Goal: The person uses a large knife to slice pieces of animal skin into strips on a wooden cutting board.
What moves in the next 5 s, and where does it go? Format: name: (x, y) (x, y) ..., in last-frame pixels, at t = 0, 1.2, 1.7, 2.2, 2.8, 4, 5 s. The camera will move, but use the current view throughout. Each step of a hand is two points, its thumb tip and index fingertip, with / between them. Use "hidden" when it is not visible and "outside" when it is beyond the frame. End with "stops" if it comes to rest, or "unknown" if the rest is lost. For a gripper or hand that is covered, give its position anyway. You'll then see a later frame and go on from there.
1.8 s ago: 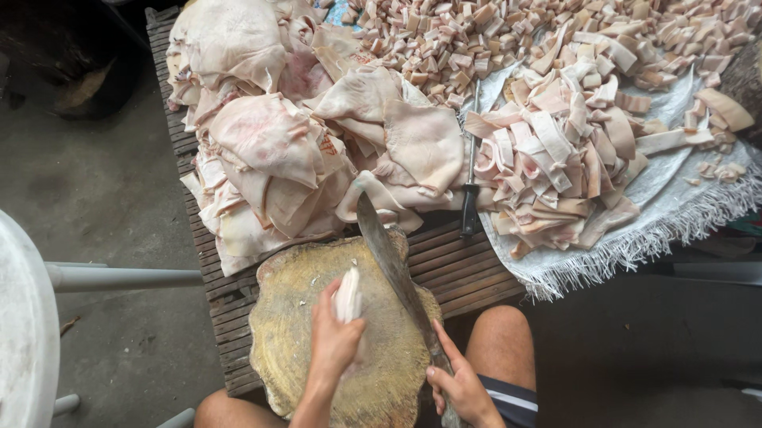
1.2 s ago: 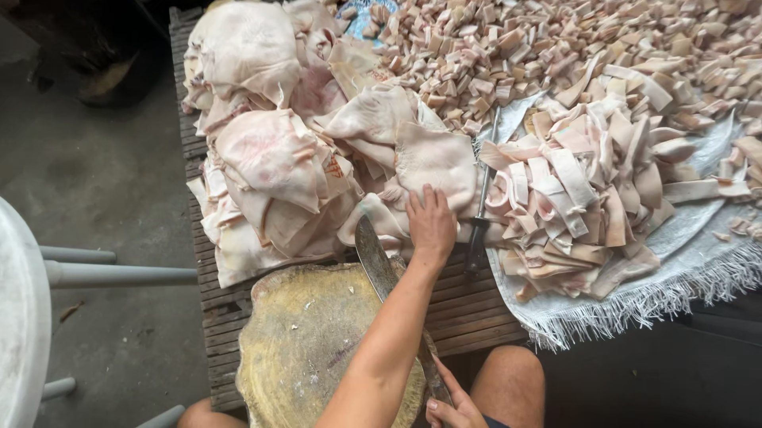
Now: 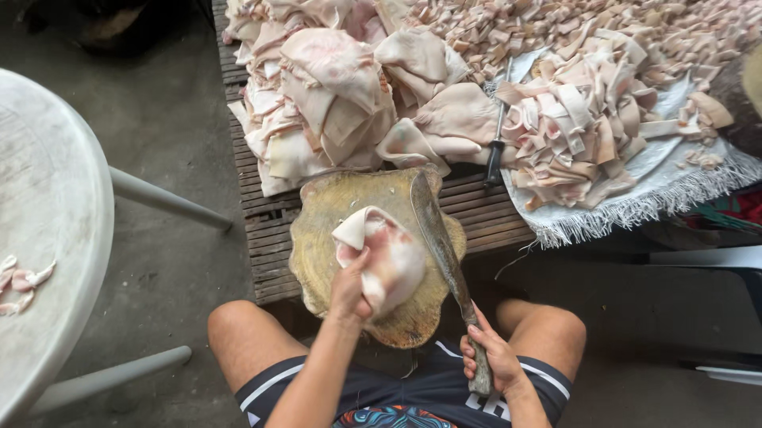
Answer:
large machete knife: (454, 271) (404, 267) (414, 270) (433, 221) (445, 255) (414, 271) (377, 275)
skin sheet with red streak: (383, 256) (355, 272) (360, 272) (355, 266) (364, 270) (351, 267) (356, 274)
left hand: (366, 249)/(368, 235) (325, 280)/(325, 274) (333, 282)/(332, 271) (331, 281)/(331, 273) (350, 285)/(346, 272) (338, 283)/(335, 270) (333, 276)/(294, 254)
right hand: (472, 327)/(468, 300) (440, 349)/(437, 308) (441, 342)/(438, 310) (469, 351)/(476, 313) (466, 341)/(468, 306) (445, 348)/(447, 315) (415, 361)/(412, 327)

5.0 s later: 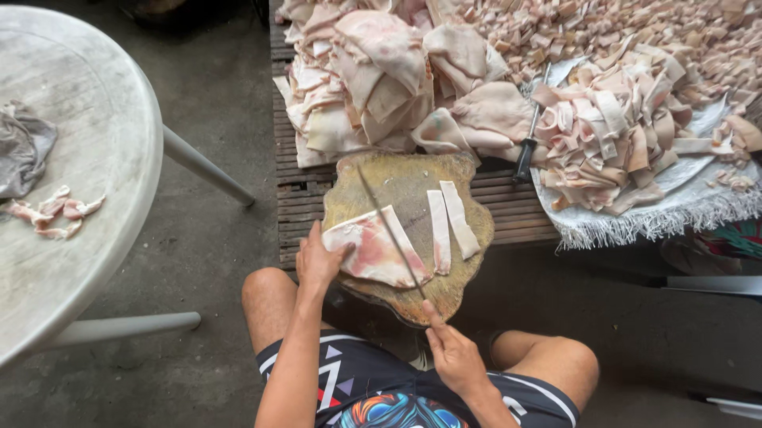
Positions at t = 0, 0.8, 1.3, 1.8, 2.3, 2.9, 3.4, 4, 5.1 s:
large machete knife: (398, 246) (402, 246) (399, 246) (414, 265) (418, 240) (439, 243) (405, 244) (409, 259) (433, 212)
skin sheet with red streak: (373, 248) (368, 244) (377, 249) (383, 249) (372, 252) (404, 253) (384, 248) (381, 254) (373, 248)
left hand: (352, 246)/(315, 221) (336, 237)/(330, 236) (354, 249)/(354, 241) (367, 254)/(375, 239) (357, 243)/(352, 243) (369, 237)/(367, 230) (352, 243)/(352, 236) (352, 241)/(350, 234) (342, 241)/(339, 234)
right hand: (428, 331)/(428, 298) (437, 340)/(434, 309) (431, 327)/(431, 293) (448, 352)/(450, 315) (450, 350)/(457, 316) (469, 314)/(470, 283) (430, 330)/(431, 297) (431, 336)/(432, 304) (462, 368)/(478, 333)

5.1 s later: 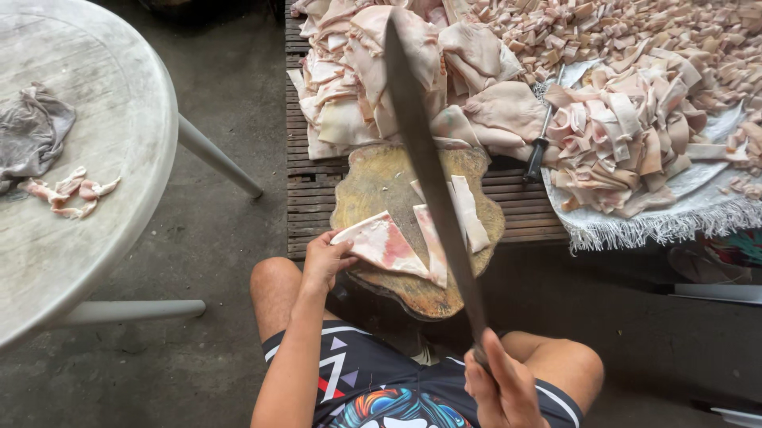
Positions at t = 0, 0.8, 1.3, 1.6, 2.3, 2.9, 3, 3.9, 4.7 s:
large machete knife: (444, 208) (454, 241) (406, 247) (451, 201) (434, 208) (408, 270) (404, 268) (375, 268) (380, 268)
skin sheet with red streak: (381, 244) (383, 224) (394, 240) (396, 238) (391, 240) (393, 243) (395, 244) (364, 252) (369, 253)
left hand: (350, 237)/(348, 229) (364, 226)/(364, 217) (373, 239)/(369, 233) (373, 241)/(369, 234) (342, 240)/(341, 229) (378, 246)/(367, 238) (381, 249)/(370, 242) (343, 255)/(343, 248) (359, 258)/(349, 245)
right hand: (470, 363)/(487, 328) (469, 327)/(476, 296) (426, 329)/(428, 293) (470, 354)/(487, 317) (459, 353)/(476, 314) (435, 343)/(436, 307) (436, 347)/(437, 311) (413, 348)/(410, 312) (420, 346)/(417, 311)

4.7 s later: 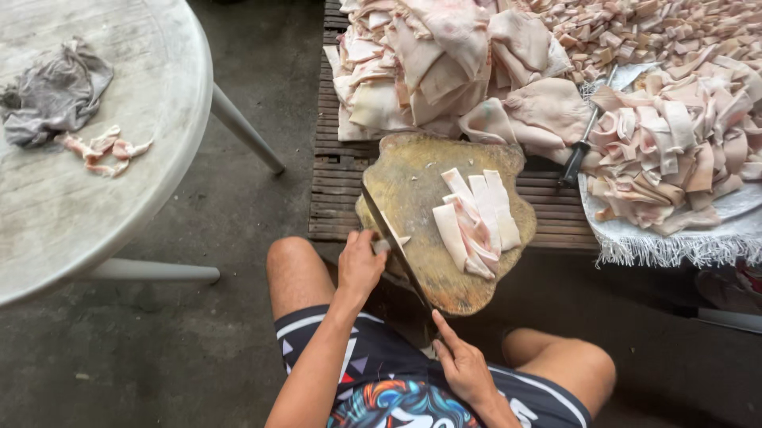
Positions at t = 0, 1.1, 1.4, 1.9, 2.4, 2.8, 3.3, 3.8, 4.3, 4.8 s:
large machete knife: (402, 259) (581, 246) (582, 248) (630, 230) (608, 216) (631, 217) (560, 242) (519, 250) (525, 252) (510, 253)
bunch of pink-white skin strips: (476, 221) (474, 216) (444, 227) (604, 129) (732, 98) hidden hidden hidden hidden hidden
triangular skin sheet with pink spots: (548, 105) (548, 105) (548, 105) (548, 105) (556, 105) (615, 72) (461, 230) (456, 229) (497, 225) (422, 242)
left hand: (381, 247)/(371, 232) (492, 230)/(465, 191) (449, 230)/(441, 199) (630, 106)/(600, 89) (547, 120)/(515, 91) (608, 90)/(621, 72) (413, 274)/(427, 267) (453, 219)/(423, 212) (489, 216)/(495, 214) (392, 240)/(382, 221)
right hand: (435, 342)/(436, 307) (544, 334)/(573, 310) (556, 328)/(581, 302) (576, 299)/(609, 285) (568, 284)/(596, 270) (590, 281)/(618, 263) (548, 325)/(569, 294) (516, 319)/(530, 292) (526, 313)/(536, 286) (509, 323)/(522, 292)

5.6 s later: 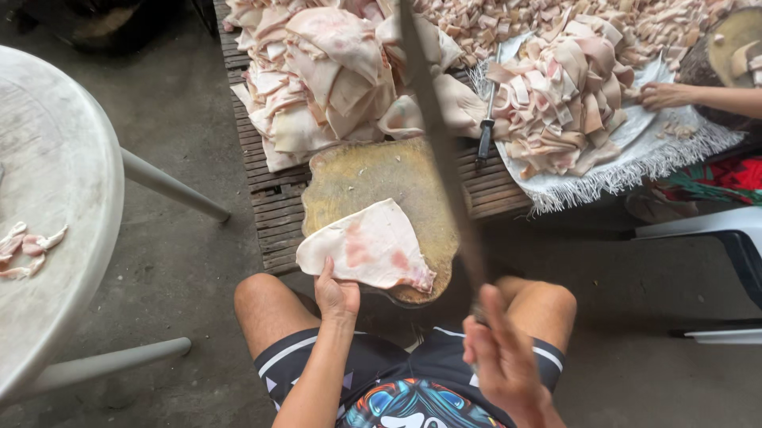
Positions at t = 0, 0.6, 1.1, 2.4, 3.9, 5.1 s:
large machete knife: (450, 178) (434, 223) (411, 247) (401, 248) (424, 228) (389, 241)
left hand: (328, 261)/(323, 247) (318, 262)/(317, 247) (321, 254)/(318, 237) (335, 252)/(339, 237) (338, 250)/(331, 237) (333, 258)/(330, 247)
right hand: (476, 336)/(477, 301) (449, 299)/(453, 268) (433, 323)/(434, 291) (428, 327)/(429, 296) (448, 319)/(451, 287) (424, 327)/(422, 297)

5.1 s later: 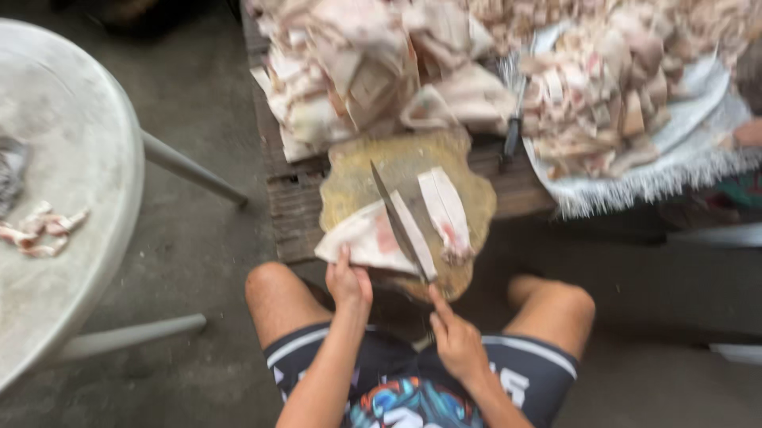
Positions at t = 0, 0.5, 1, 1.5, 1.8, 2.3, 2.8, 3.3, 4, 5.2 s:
large machete knife: (405, 235) (452, 189) (449, 194) (454, 198) (425, 219) (445, 217) (424, 247) (425, 229) (405, 233) (425, 242)
triangular skin sheet with pink spots: (369, 238) (372, 237) (368, 234) (395, 237) (392, 229) (371, 234) (378, 251) (394, 238) (378, 234) (391, 233)
left hand: (347, 249)/(344, 238) (351, 248)/(342, 238) (345, 249)/(333, 236) (368, 235)/(364, 224) (358, 239)/(354, 226) (348, 237)/(347, 226) (356, 238)/(359, 226) (391, 263)/(372, 243) (367, 258)/(363, 258) (392, 245)/(379, 234)
right hand: (436, 325)/(436, 294) (467, 324)/(478, 290) (461, 331)/(473, 294) (479, 311)/(484, 270) (447, 321)/(450, 289) (467, 306)/(469, 273) (452, 321)/(455, 288) (462, 330)/(464, 290) (435, 319)/(439, 285) (443, 313)/(454, 276)

